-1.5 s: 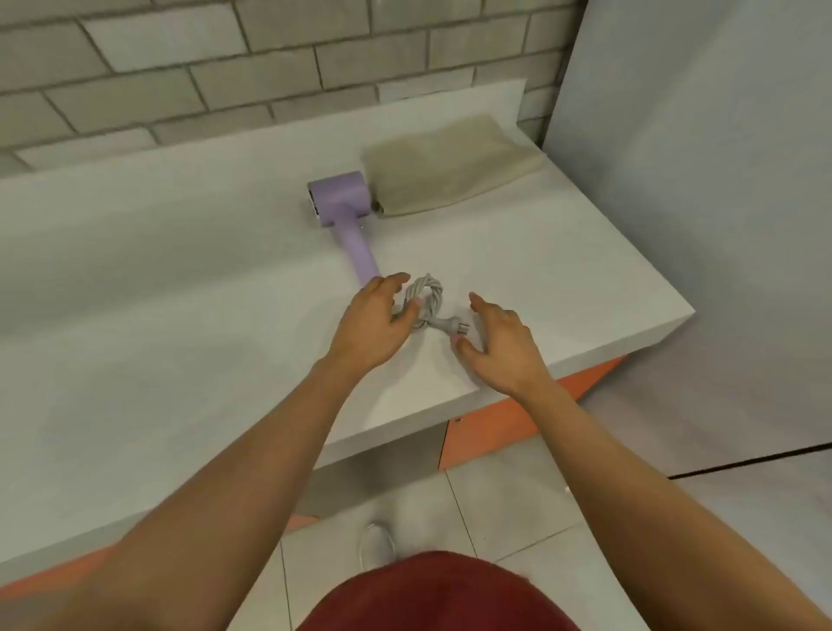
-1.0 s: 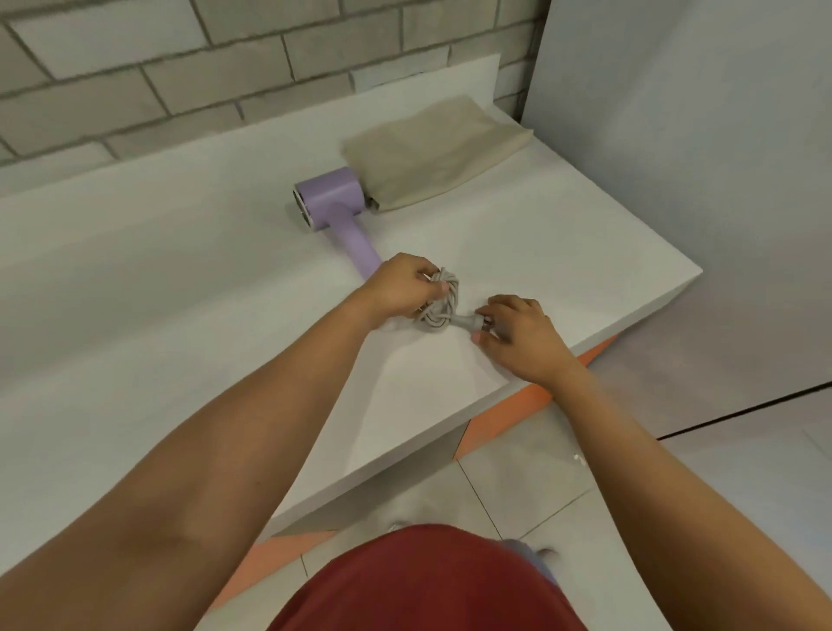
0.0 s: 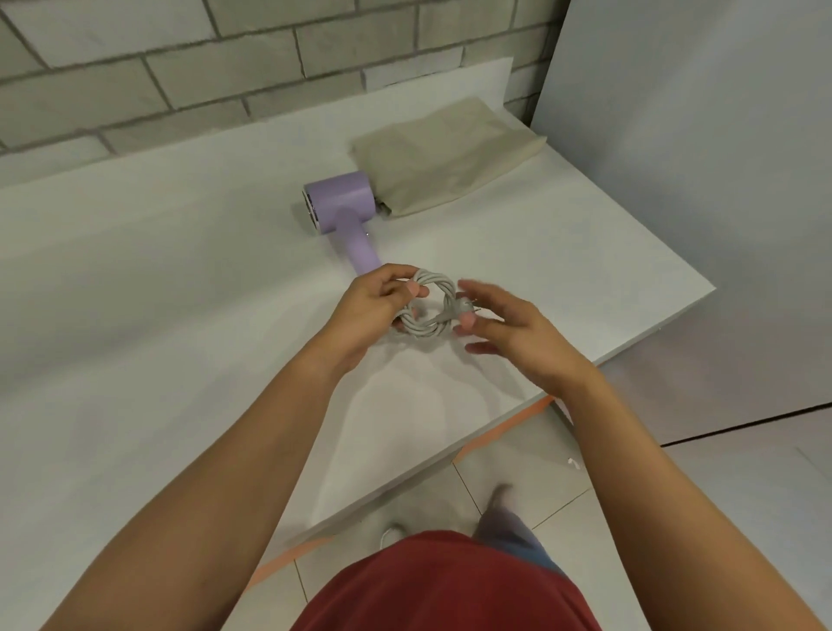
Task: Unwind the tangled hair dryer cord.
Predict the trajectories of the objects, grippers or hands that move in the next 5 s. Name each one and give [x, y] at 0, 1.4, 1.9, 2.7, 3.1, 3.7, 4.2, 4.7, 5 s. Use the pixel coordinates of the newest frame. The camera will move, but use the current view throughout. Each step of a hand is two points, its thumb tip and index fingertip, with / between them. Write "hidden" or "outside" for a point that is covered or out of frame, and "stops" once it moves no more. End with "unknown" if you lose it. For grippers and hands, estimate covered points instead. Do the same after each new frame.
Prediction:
gray hair dryer power cord: [428, 304] [504, 226] [476, 235] [482, 238] [490, 263] [491, 276] [498, 275] [486, 283] [492, 276]
left hand: [413, 286]/[420, 277] [479, 216]/[477, 207] [467, 216]/[457, 207] [461, 251]/[464, 256] [415, 265]/[417, 266] [418, 310]/[401, 299] [495, 206]/[484, 193] [506, 234]/[502, 229] [481, 217]/[499, 210]
right hand: [462, 319]/[461, 283] [526, 223]/[531, 193] [491, 262]/[480, 218] [490, 259]/[485, 246] [504, 285]/[494, 274] [491, 302]/[493, 280] [491, 317]/[495, 298] [496, 306]/[491, 296] [494, 300]/[493, 284]

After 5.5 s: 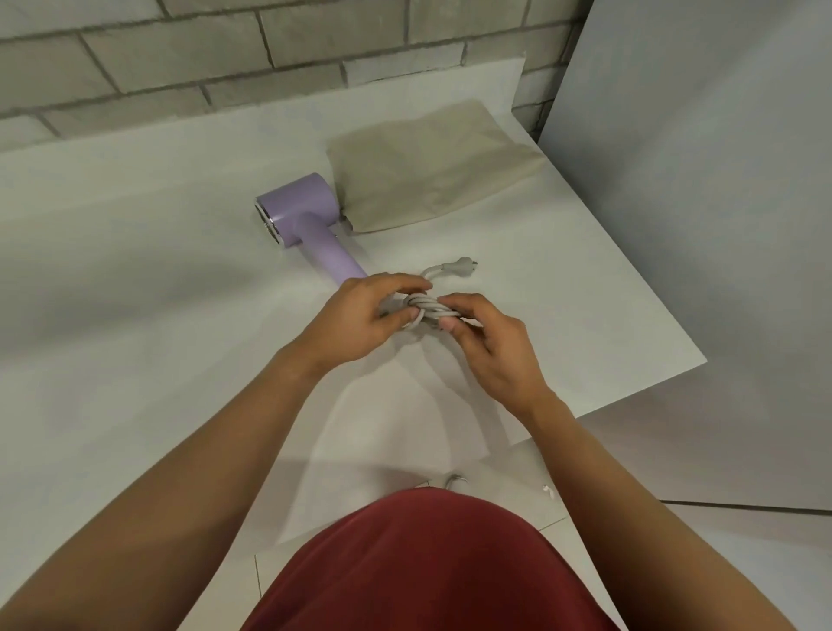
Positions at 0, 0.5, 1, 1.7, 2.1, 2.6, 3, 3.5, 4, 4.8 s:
gray hair dryer power cord: [428, 308] [429, 297] [437, 296] [434, 310] [430, 310] [419, 316] [428, 301] [410, 320] [410, 342] [412, 322]
left hand: [415, 310]/[426, 284] [413, 320]/[406, 276] [432, 295]/[431, 279] [431, 302]/[423, 292] [433, 293]/[426, 301] [424, 297]/[422, 305] [448, 316]/[436, 309] [433, 341]/[403, 327] [424, 368]/[398, 357] [420, 311]/[413, 301]
right hand: [447, 318]/[440, 304] [458, 300]/[452, 285] [452, 291]/[444, 267] [465, 266]/[468, 262] [469, 244]/[454, 247] [431, 283]/[427, 276] [467, 231]/[460, 232] [523, 245]/[516, 249] [500, 317]/[510, 302] [435, 329]/[427, 309]

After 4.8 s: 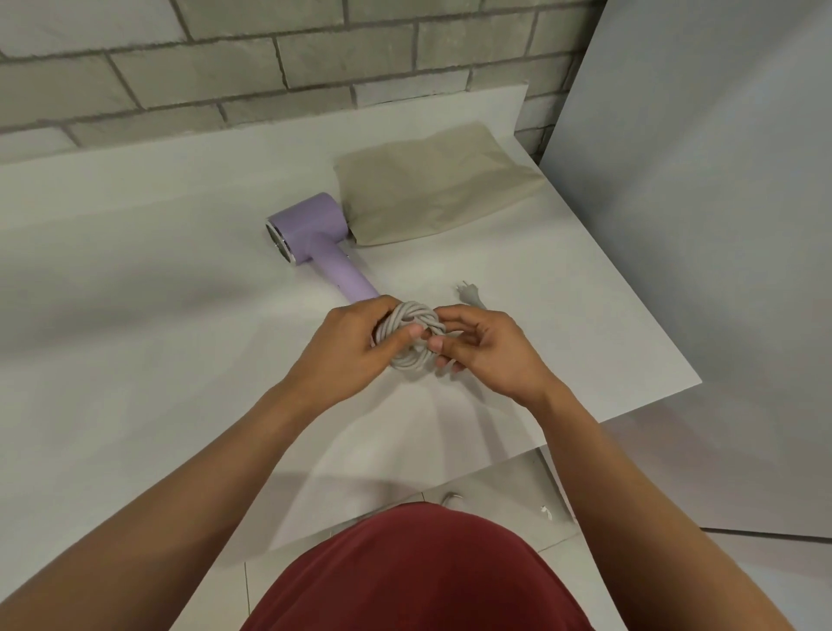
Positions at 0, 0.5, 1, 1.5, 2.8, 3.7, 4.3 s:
gray hair dryer power cord: [410, 333] [396, 324] [407, 307] [420, 299] [411, 313] [416, 325] [411, 322]
left hand: [417, 323]/[412, 312] [395, 298]/[398, 290] [414, 297]/[406, 271] [412, 290]/[413, 265] [390, 239]/[388, 261] [385, 229]/[376, 242] [410, 261]/[406, 261]
right hand: [432, 341]/[425, 322] [476, 365]/[472, 358] [444, 323]/[441, 299] [448, 314]/[453, 304] [426, 314]/[424, 312] [439, 322]/[427, 318] [434, 315]/[424, 323]

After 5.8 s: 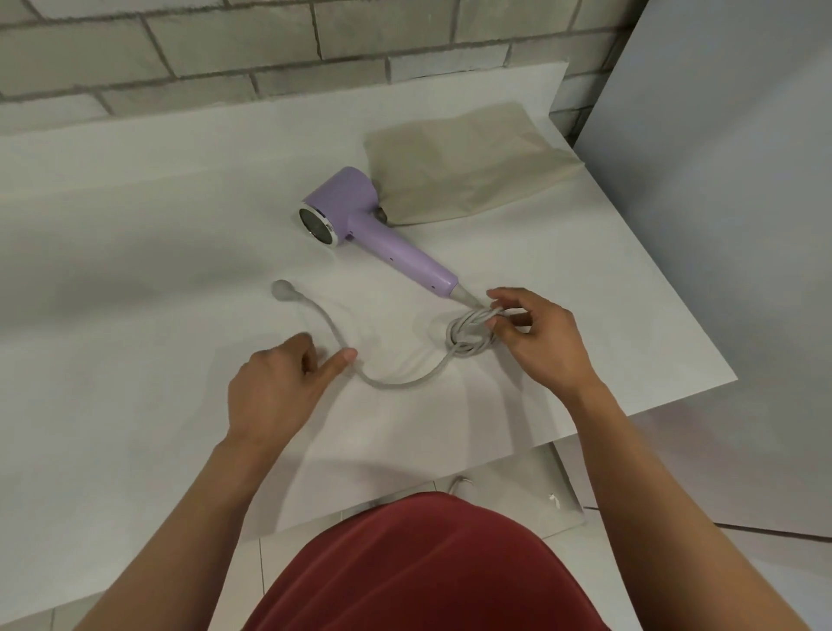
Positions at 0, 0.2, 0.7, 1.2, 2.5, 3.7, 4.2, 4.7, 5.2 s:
gray hair dryer power cord: [468, 333] [468, 333] [464, 326] [459, 339] [458, 324] [463, 322] [464, 305] [464, 321] [468, 317]
left hand: [350, 350]/[307, 378] [404, 381]/[393, 352] [401, 343]/[415, 333] [404, 365]/[413, 326] [408, 293]/[419, 291] [458, 308]/[443, 307] [448, 292]/[448, 274] [463, 302]/[459, 295] [451, 304]/[445, 305]
right hand: [496, 319]/[487, 296] [493, 320]/[504, 285] [478, 379]/[467, 333] [476, 369]/[471, 347] [479, 341]/[480, 322] [485, 301]/[488, 296] [534, 286]/[539, 289] [494, 306]/[493, 281] [583, 252]/[572, 256]

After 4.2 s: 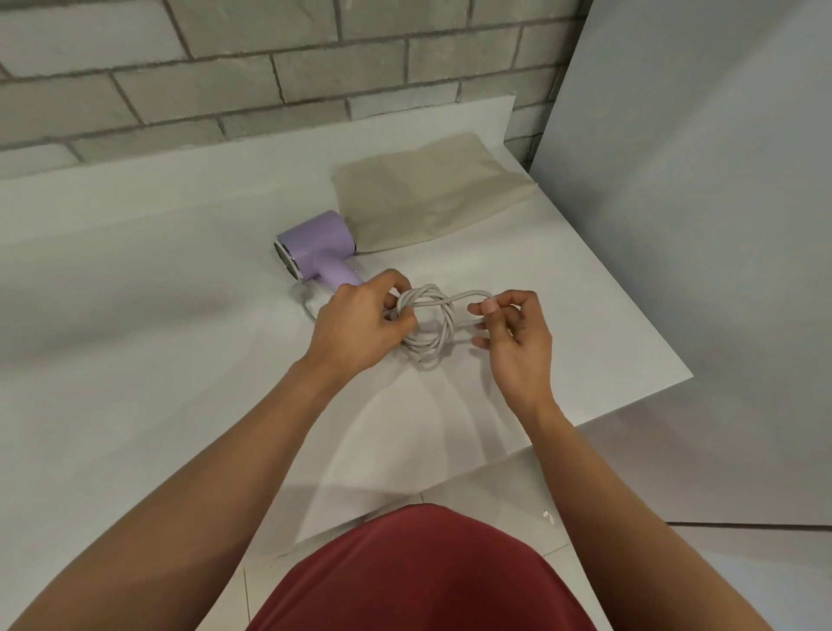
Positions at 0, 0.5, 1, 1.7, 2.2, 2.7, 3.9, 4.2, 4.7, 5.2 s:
gray hair dryer power cord: [426, 321] [427, 337] [429, 332] [413, 338] [414, 334] [407, 345] [403, 378] [401, 355] [404, 346] [406, 360]
left hand: [409, 311]/[409, 293] [423, 319]/[420, 312] [413, 322]/[408, 323] [400, 312]/[396, 324] [399, 310]/[397, 320] [394, 329]/[394, 326] [413, 396]/[408, 380] [398, 372]/[390, 327] [391, 343]/[392, 301] [411, 320]/[406, 316]
right hand: [490, 300]/[495, 302] [455, 321]/[452, 298] [529, 266]/[521, 269] [457, 288]/[448, 279] [438, 307]/[437, 303] [544, 283]/[534, 291] [414, 372]/[399, 339] [434, 350]/[423, 331] [444, 352]/[449, 349] [421, 335]/[418, 331]

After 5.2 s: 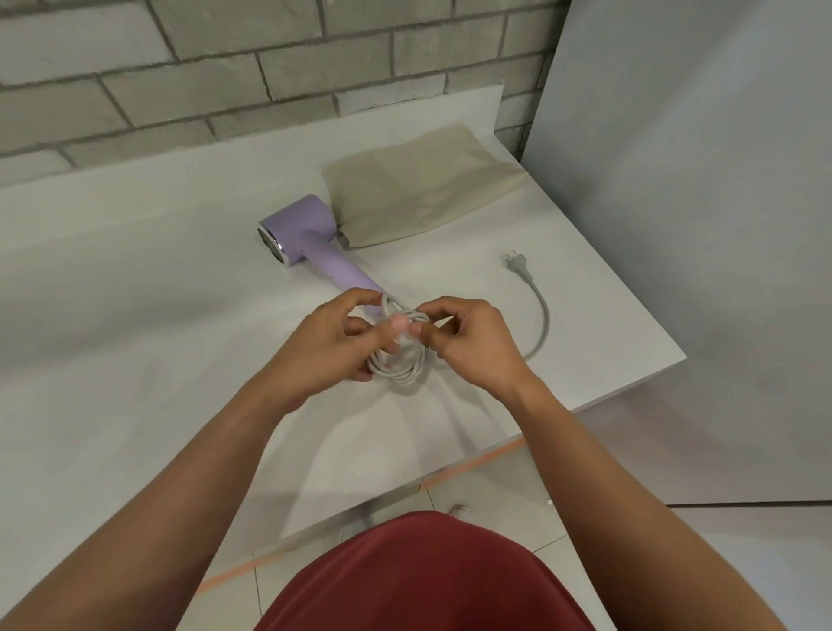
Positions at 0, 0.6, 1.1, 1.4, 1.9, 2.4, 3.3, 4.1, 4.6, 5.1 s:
gray hair dryer power cord: [399, 349] [392, 344] [392, 344] [400, 341] [404, 339] [406, 338] [408, 339] [416, 347] [427, 328] [431, 325]
left hand: [401, 309]/[398, 306] [366, 266]/[370, 290] [386, 294]/[388, 300] [358, 261]/[356, 284] [406, 293]/[398, 292] [361, 285]/[372, 244] [399, 307]/[417, 288] [317, 267]/[322, 261] [283, 323]/[296, 325] [316, 332]/[314, 330]
right hand: [414, 325]/[411, 320] [408, 339]/[410, 324] [403, 341]/[411, 328] [415, 329]/[413, 321] [419, 323]/[411, 319] [419, 324]/[414, 328] [423, 325]/[416, 330] [443, 323]/[422, 315] [455, 304]/[430, 296] [459, 295]/[439, 288]

